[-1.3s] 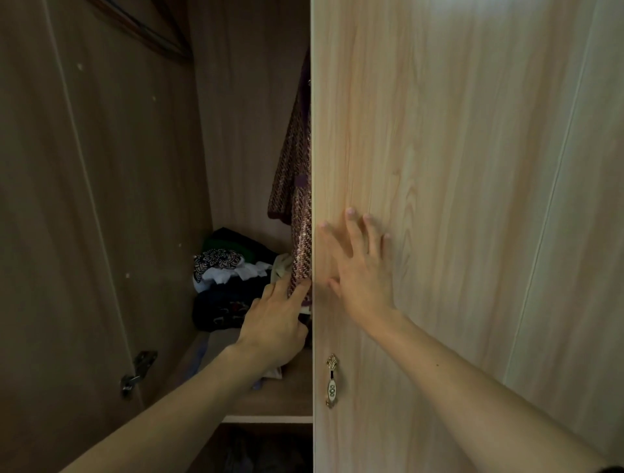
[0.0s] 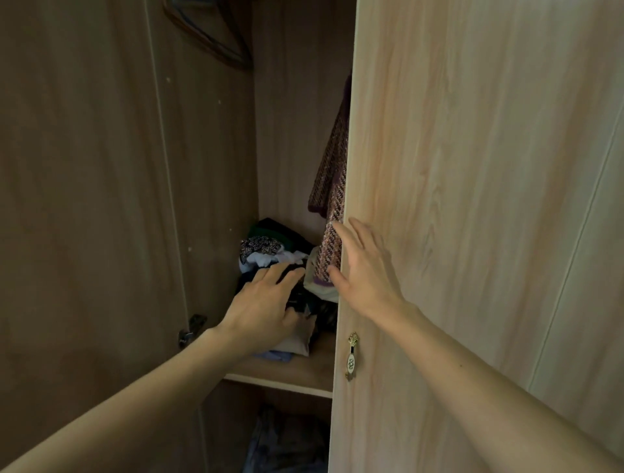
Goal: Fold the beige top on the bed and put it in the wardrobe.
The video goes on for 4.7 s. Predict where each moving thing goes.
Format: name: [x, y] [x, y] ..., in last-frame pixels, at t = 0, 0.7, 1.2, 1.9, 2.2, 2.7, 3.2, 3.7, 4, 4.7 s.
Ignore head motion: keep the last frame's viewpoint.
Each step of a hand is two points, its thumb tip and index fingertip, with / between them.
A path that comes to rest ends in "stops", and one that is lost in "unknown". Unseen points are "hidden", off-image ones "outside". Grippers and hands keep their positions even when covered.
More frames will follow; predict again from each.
light wood wardrobe door with brass handle: [83, 229] [83, 229] [83, 229] [57, 202] [79, 205] [145, 197] [199, 191] [216, 201] [227, 201] [241, 204]
left hand: [293, 305]/[303, 263] [58, 299]/[61, 232] outside outside outside [101, 222]/[56, 144] [251, 222]/[219, 153] [276, 218]/[265, 170] [291, 219]/[284, 175] [313, 242]/[314, 190]
right hand: [329, 264]/[338, 220] [148, 293]/[163, 235] outside outside [43, 285]/[69, 210] [183, 273]/[204, 214] [251, 296]/[267, 236] [261, 307]/[281, 242] [278, 295]/[301, 235] [314, 262]/[331, 220]

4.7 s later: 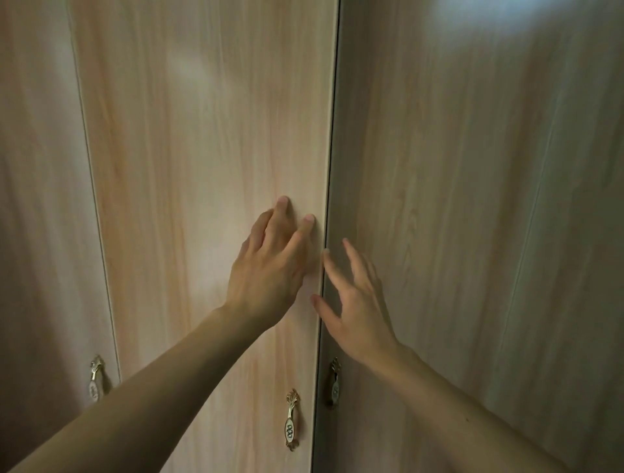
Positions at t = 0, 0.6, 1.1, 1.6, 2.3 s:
light wood wardrobe door with brass handle: [213, 229] [218, 215] [219, 215] [218, 216] [220, 223]
left hand: [303, 269]/[305, 215] [311, 269]/[308, 212] [310, 264]/[309, 211] [309, 265]/[307, 212] [308, 268]/[294, 234]
right hand: [310, 292]/[324, 245] [314, 269]/[345, 213] [317, 266]/[346, 212] [317, 266]/[346, 213] [340, 272]/[352, 230]

